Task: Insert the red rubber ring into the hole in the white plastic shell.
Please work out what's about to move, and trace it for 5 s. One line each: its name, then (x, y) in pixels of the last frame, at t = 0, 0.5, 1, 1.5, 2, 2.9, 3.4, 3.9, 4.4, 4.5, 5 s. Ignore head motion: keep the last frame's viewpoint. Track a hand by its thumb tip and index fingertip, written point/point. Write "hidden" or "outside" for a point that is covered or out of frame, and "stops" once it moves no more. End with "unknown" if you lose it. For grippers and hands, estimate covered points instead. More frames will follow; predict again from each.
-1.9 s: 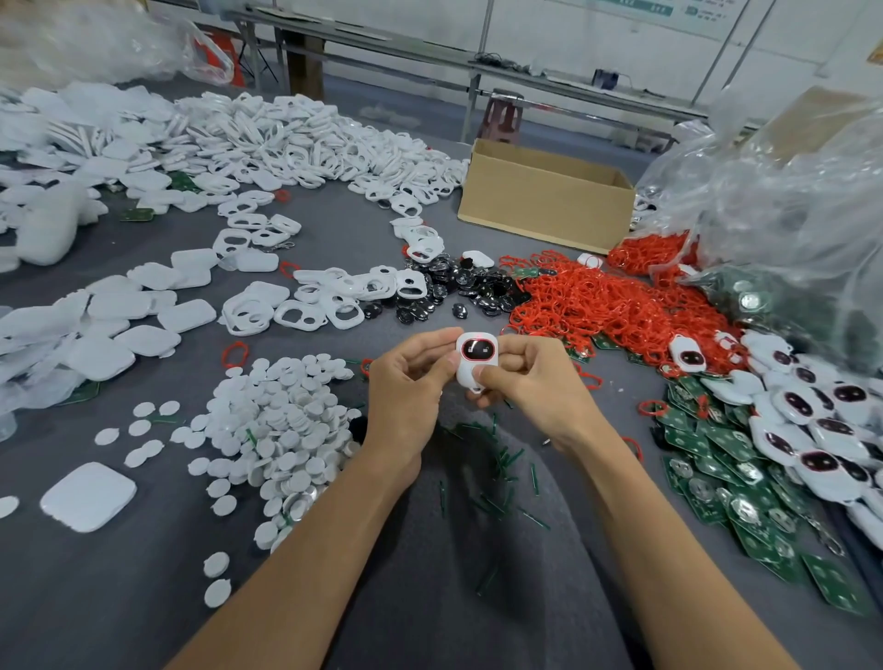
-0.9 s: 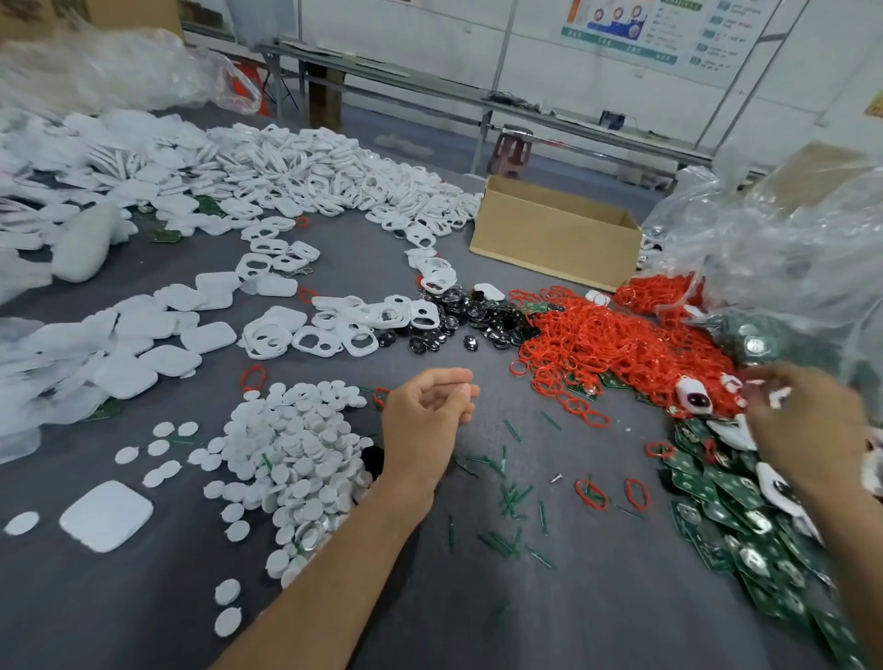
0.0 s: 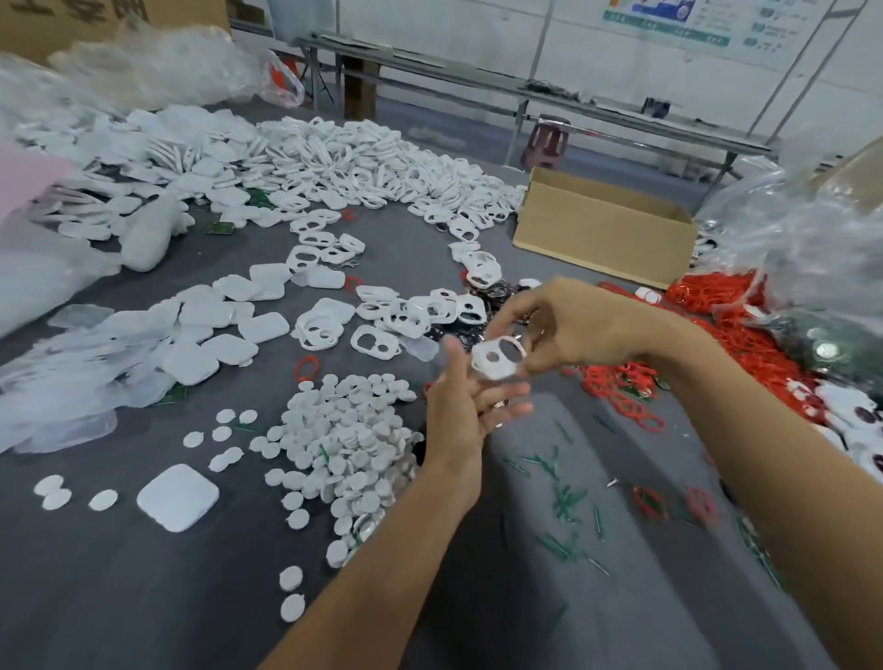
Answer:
white plastic shell with two holes: (498, 356) (521, 391) (511, 403) (511, 397) (514, 395) (520, 397) (538, 387) (538, 390) (534, 398) (533, 401) (525, 400)
red rubber ring: hidden (621, 404) (564, 391) (554, 389) (555, 394) (551, 394) (549, 374) (545, 374) (541, 380) (540, 382) (533, 385)
left hand: (459, 338)/(503, 355) (536, 382)/(538, 388) (544, 393)/(558, 385) (548, 393)/(553, 390) (552, 393)/(555, 392) (536, 389)/(556, 372) (536, 379)/(563, 367) (527, 375)/(555, 371) (526, 368)/(553, 374) (526, 371)/(554, 377) (523, 376)/(548, 380)
right hand: (513, 370)/(488, 344) (627, 406)/(632, 403) (574, 391)/(576, 390) (558, 391)/(554, 382) (560, 392)/(559, 393) (557, 398)/(560, 394) (552, 384)/(558, 360) (549, 385)/(560, 356) (549, 391)/(554, 366) (547, 392)/(551, 368) (542, 390)/(540, 355)

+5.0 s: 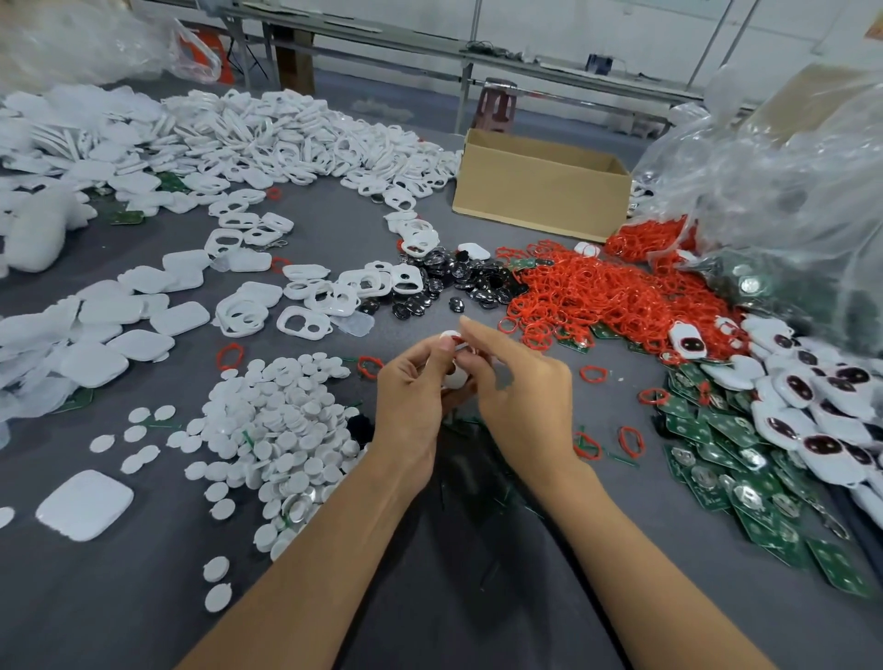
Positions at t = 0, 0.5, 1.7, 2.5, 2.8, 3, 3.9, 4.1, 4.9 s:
white plastic shell with two holes: (455, 362) (468, 356) (457, 336) (460, 346) (458, 346) (457, 344) (458, 354) (453, 354) (460, 372)
red rubber ring: (461, 345) (471, 342) (472, 331) (468, 329) (472, 334) (472, 337) (465, 336) (458, 335) (469, 357)
left hand: (451, 338)/(476, 339) (466, 340)/(487, 333) (460, 329)/(469, 308) (456, 323)/(482, 321) (463, 330)/(483, 322) (466, 333)/(479, 323) (452, 336)/(471, 330) (445, 335)/(464, 325) (459, 346)/(483, 351)
right hand: (471, 350)/(465, 315) (477, 349)/(476, 347) (469, 336)/(470, 346) (476, 334)/(477, 349) (478, 335)/(479, 354) (477, 340)/(477, 362) (467, 347)/(481, 327) (461, 342)/(466, 344) (467, 377)/(484, 370)

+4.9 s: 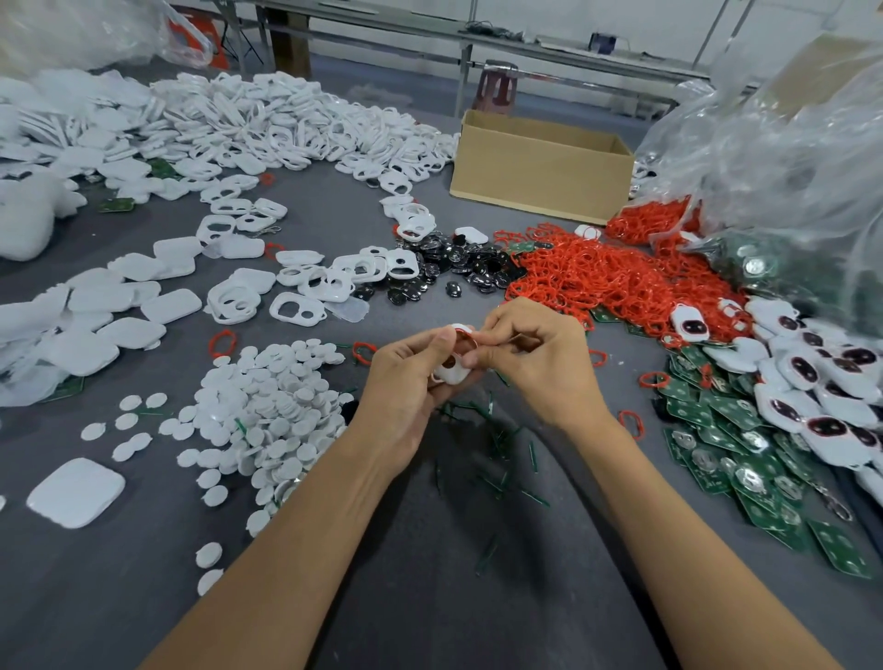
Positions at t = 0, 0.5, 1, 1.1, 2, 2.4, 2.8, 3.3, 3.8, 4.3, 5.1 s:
white plastic shell with two holes: (455, 356) (450, 350) (455, 352) (465, 353) (458, 351) (454, 334) (438, 338) (454, 343) stops
red rubber ring: (464, 341) (456, 331) (461, 336) (470, 344) (463, 337) (463, 327) (467, 337) (460, 327) stops
left hand: (454, 331)/(478, 335) (447, 329)/(472, 327) (450, 329)/(475, 336) (458, 334)/(481, 346) (450, 327)/(479, 338) (446, 322)/(470, 320) (445, 317)/(463, 342) (444, 321)/(474, 319) (445, 318)/(473, 316) stops
right hand: (462, 361)/(479, 354) (465, 342)/(476, 346) (471, 348)/(470, 334) (479, 353)/(479, 328) (473, 348)/(459, 328) (460, 337)/(467, 337) (476, 331)/(488, 343) (468, 323)/(469, 330) (464, 318)/(475, 334) (467, 326)/(476, 340) (474, 334)/(475, 346)

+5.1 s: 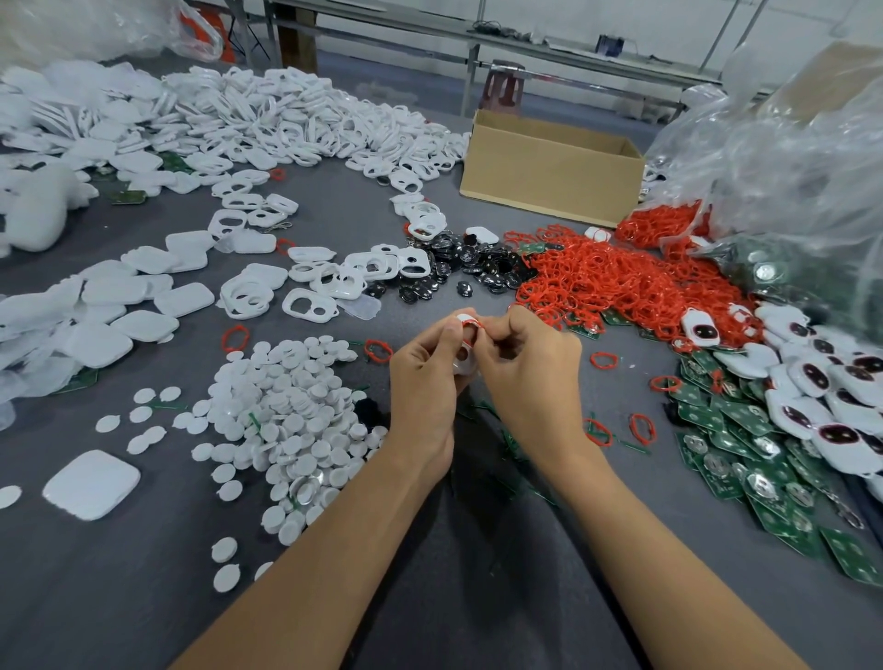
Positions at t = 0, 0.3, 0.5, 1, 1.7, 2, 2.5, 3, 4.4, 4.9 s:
white plastic shell with two holes: (465, 344) (464, 345) (462, 347) (463, 352) (461, 348) (463, 349) (455, 347) (464, 353) (484, 346) (492, 343)
red rubber ring: (469, 326) (471, 329) (468, 329) (468, 331) (463, 327) (467, 330) hidden hidden (489, 333) (497, 331)
left hand: (458, 323)/(482, 314) (461, 322)/(479, 319) (459, 326)/(474, 314) (462, 326)/(476, 317) (452, 319)/(475, 316) (462, 322)/(475, 320) (467, 328)/(479, 322) (466, 327)/(475, 319) (466, 322)/(476, 313) (526, 376)/(482, 307)
right hand: (488, 334)/(489, 346) (487, 334)/(488, 347) (486, 339)/(485, 346) (479, 336)/(476, 330) (478, 328)/(475, 328) (481, 333)/(476, 334) (481, 336)/(474, 339) (482, 335)/(476, 337) (497, 320)/(487, 323) (498, 322)/(503, 328)

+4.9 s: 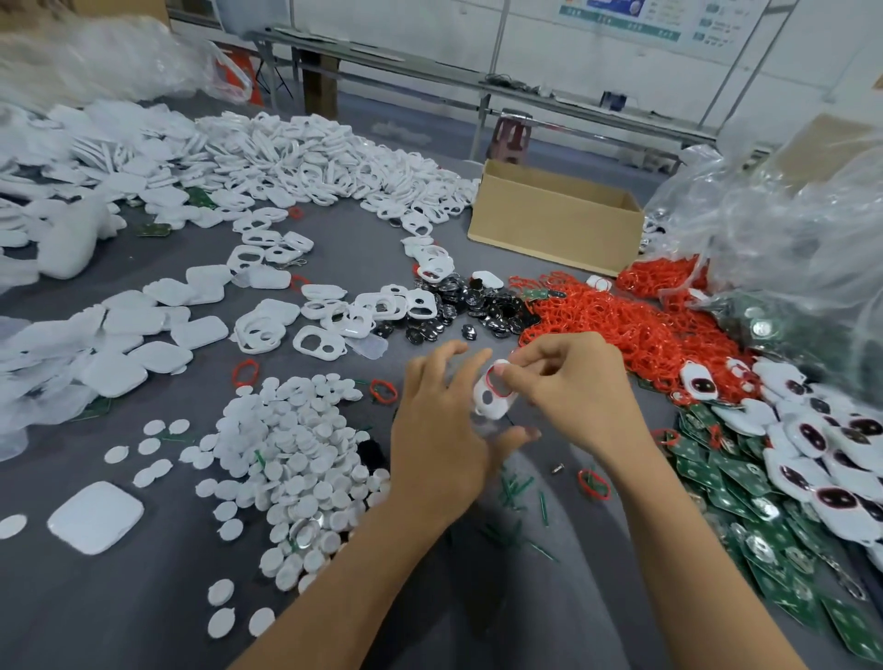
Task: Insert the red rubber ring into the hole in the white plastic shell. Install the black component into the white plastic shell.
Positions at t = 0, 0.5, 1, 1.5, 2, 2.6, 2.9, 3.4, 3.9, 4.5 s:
white plastic shell with two holes: (494, 390) (432, 355) (428, 366) (442, 368) (468, 368) (455, 379) (468, 381) (465, 379) (464, 379) (467, 357)
red rubber ring: (499, 378) (462, 367) (426, 355) (447, 357) (471, 358) (459, 372) (474, 372) (471, 369) (468, 368) hidden
black oval component: hidden hidden hidden (450, 361) (471, 359) (459, 372) (474, 372) (471, 369) (468, 368) (497, 399)
left hand: (526, 424)/(485, 353) (452, 358)/(453, 347) (459, 359)/(426, 341) (475, 368)/(442, 345) (500, 368)/(476, 347) (470, 370)/(453, 357) (466, 366)/(467, 357) (466, 367)/(459, 351) (465, 368)/(460, 348) (455, 346)/(485, 367)
right hand: (500, 369)/(506, 376) (432, 331)/(440, 345) (426, 335)/(425, 331) (461, 370)/(447, 358) (485, 363)/(476, 351) (486, 366)/(466, 348) (485, 371)/(478, 349) (479, 368)/(483, 350) (474, 371)/(474, 347) (465, 366)/(469, 332)

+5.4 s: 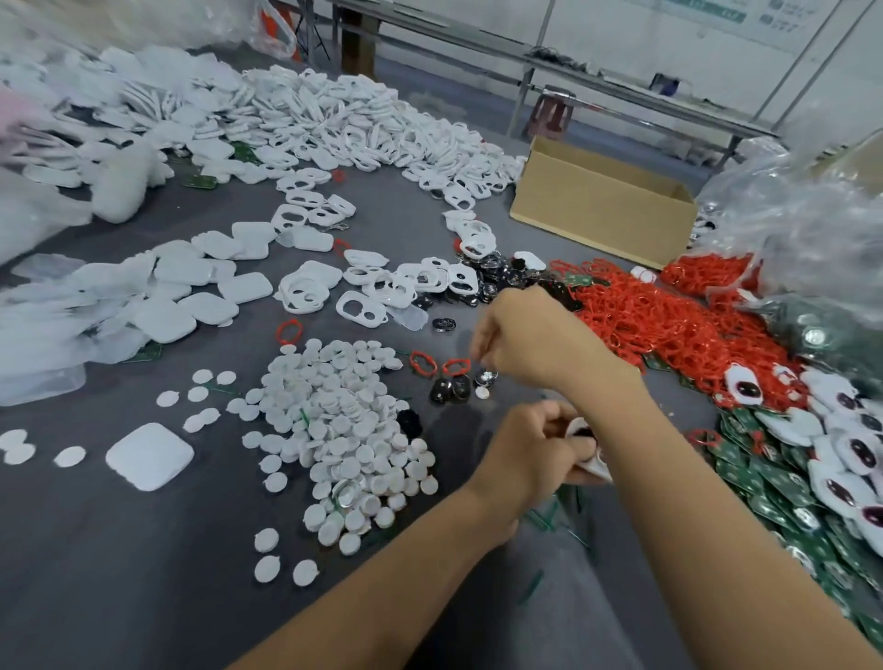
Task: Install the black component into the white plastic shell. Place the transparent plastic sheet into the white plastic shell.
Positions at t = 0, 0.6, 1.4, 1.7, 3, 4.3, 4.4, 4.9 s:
white plastic shell with two holes: (589, 449) (575, 431) (520, 390) (517, 389) (546, 385) (515, 379) (514, 377) (506, 361)
black oval component: (584, 435) (559, 421) (511, 385) (507, 384) (531, 381) (505, 379) (504, 378) (496, 362)
small white round button: (481, 392) (491, 371) (538, 385) (535, 394) (555, 387) (526, 379) (528, 378) hidden
transparent plastic sheet: hidden hidden hidden hidden hidden (483, 325) (521, 323) (525, 336)
left hand: (585, 449)/(594, 438) (559, 429)/(577, 411) (525, 395)/(525, 372) (524, 390)/(522, 372) (550, 414)/(529, 369) (533, 397)/(520, 364) (536, 399)/(522, 371) (535, 382)/(512, 341)
right hand: (499, 354)/(472, 365) (506, 374)/(493, 370) (548, 381)/(533, 379) (537, 384)/(530, 368) (322, 349)/(306, 345) (495, 320)/(510, 304) (527, 332)/(552, 286) (532, 342)/(532, 343)

